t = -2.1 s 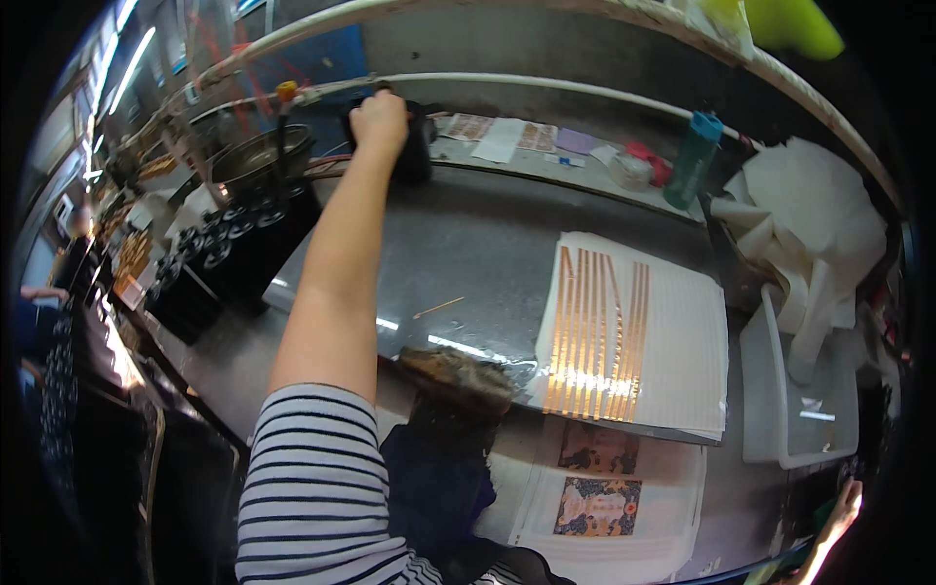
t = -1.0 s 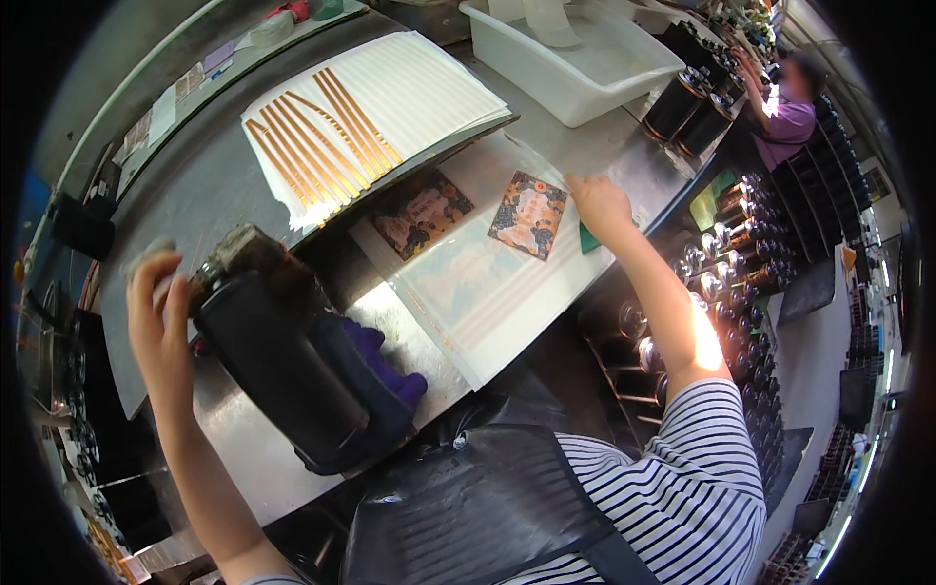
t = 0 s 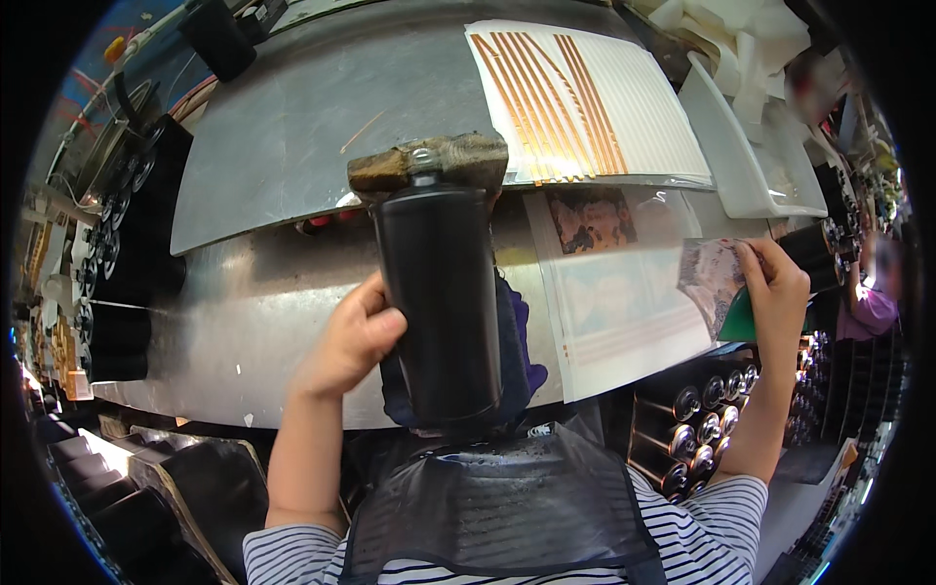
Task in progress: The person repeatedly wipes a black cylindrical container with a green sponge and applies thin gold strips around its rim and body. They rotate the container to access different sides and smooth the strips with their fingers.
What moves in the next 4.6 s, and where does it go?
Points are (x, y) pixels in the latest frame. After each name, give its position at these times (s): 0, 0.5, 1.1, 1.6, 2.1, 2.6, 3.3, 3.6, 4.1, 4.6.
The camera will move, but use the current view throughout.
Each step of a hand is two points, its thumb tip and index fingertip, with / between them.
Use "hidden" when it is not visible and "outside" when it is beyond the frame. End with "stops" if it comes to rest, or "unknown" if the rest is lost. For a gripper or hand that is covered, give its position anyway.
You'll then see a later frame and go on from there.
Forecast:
ornate printed decal label: (717, 278) (613, 361) (463, 327) (453, 311) (447, 295) (441, 315) (444, 314) (443, 316) (442, 304) (448, 308)
green squeegee: (740, 317) (710, 472) (547, 327) (545, 321) (552, 438) (520, 373) (518, 377) (521, 375) (554, 382) (544, 384)
left hand: (408, 314)/(403, 246) (405, 317)/(374, 226) (392, 240)/(374, 258) (378, 276)/(378, 304) (420, 398)/(399, 397) (403, 303)/(365, 216) (406, 311)/(369, 230) (404, 309)/(366, 231) (411, 418)/(360, 250) (416, 425)/(382, 252)
right hand: (743, 247)/(742, 243) (654, 343)/(652, 339) (491, 227)/(502, 238) (514, 229)/(503, 246) (502, 378)/(516, 379) (478, 317)/(496, 208) (477, 337)/(498, 206) (479, 343)/(496, 209) (500, 393)/(496, 221) (503, 398)/(489, 230)

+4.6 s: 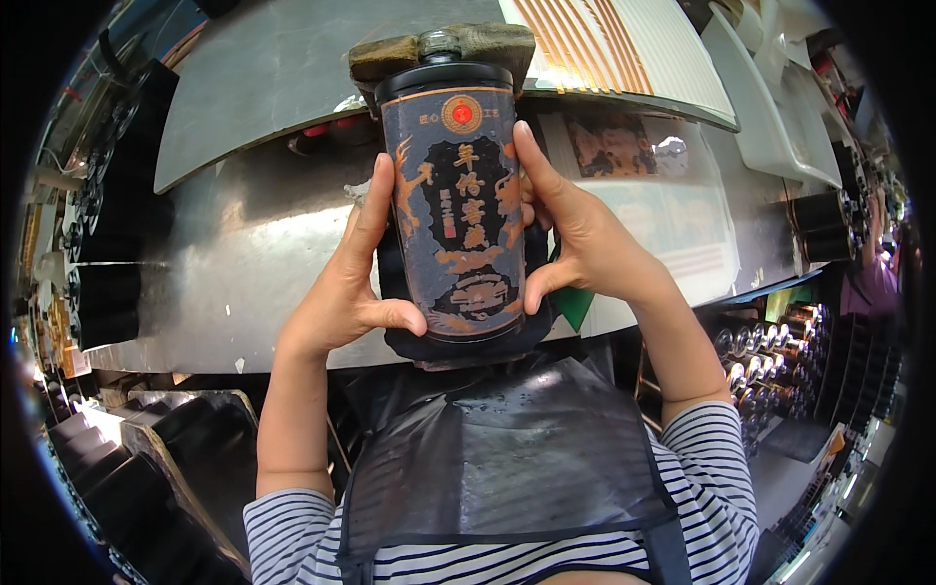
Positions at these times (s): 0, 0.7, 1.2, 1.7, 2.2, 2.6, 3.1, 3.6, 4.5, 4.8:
black bottle: (459, 205) (443, 210) (439, 213) (439, 213) (463, 213) (466, 211) (452, 204) (440, 202) (444, 207) (447, 208)
ornate printed decal label: (462, 214) (472, 213) (470, 182) (470, 182) (478, 214) (472, 215) (455, 206) (441, 198) (442, 211) (445, 212)
green squeegee: (573, 307) (641, 156) (433, 256) (419, 376) (428, 53) (457, 57) (476, 360) (437, 322) (486, 162) (486, 32)
left hand: (422, 358)/(383, 159) (485, 347)/(388, 196) (378, 297)/(354, 223) (358, 314)/(360, 239) (474, 348)/(382, 226) (472, 330)/(374, 217) (466, 329)/(376, 233) (458, 318)/(384, 241) (441, 318)/(389, 255) (446, 320)/(392, 250)
right hand: (523, 325)/(510, 127) (651, 109)/(626, 107) (488, 278)/(446, 277) (476, 340)/(473, 316) (496, 135)/(471, 111) (510, 170)/(506, 139) (509, 376)/(503, 372) (497, 241)/(487, 239) (536, 220)/(527, 199) (524, 92)/(516, 62)

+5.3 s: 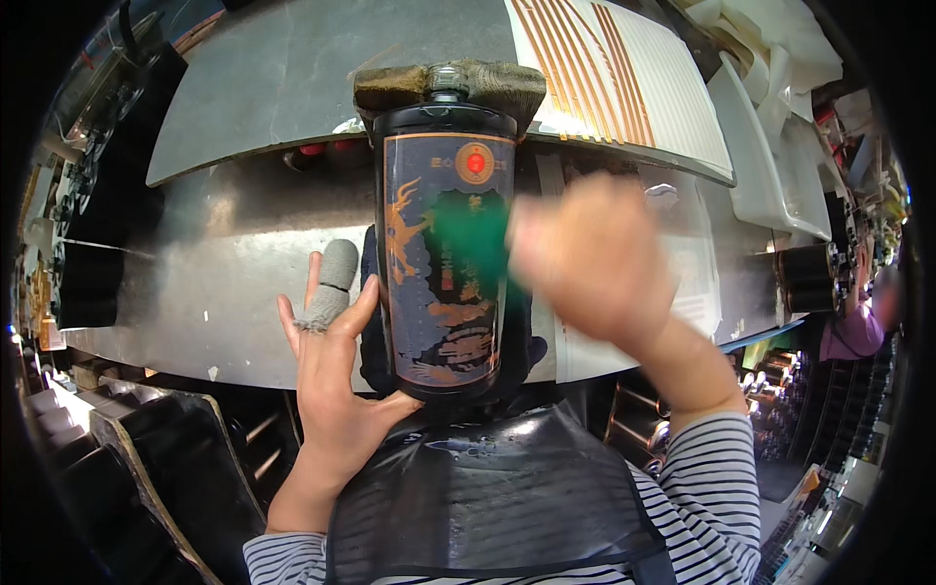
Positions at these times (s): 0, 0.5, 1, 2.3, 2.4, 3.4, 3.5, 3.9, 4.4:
ornate printed decal label: (448, 260) (471, 255) (497, 232) stops
green squeegee: (471, 241) (436, 420) (532, 373) (696, 378) (692, 383) (595, 221) stops
thin gold strip: hidden hidden hidden (580, 343) (572, 346) (455, 149) stops
left hand: (428, 373)/(370, 274) (397, 380)/(379, 289) (315, 303)/(319, 243) (554, 304)/(551, 349) (544, 310)/(544, 348) (401, 151)/(374, 162) (400, 150)/(370, 159) (401, 142)/(371, 148) (408, 121)/(402, 79)
right hand: (531, 276)/(518, 274) (505, 334)/(474, 339) (581, 339)/(565, 340) (628, 306)/(597, 293) (624, 312)/(596, 296) (504, 139)/(527, 147) (500, 141)/(526, 148) (500, 143)/(531, 149) (502, 147)/(546, 147)

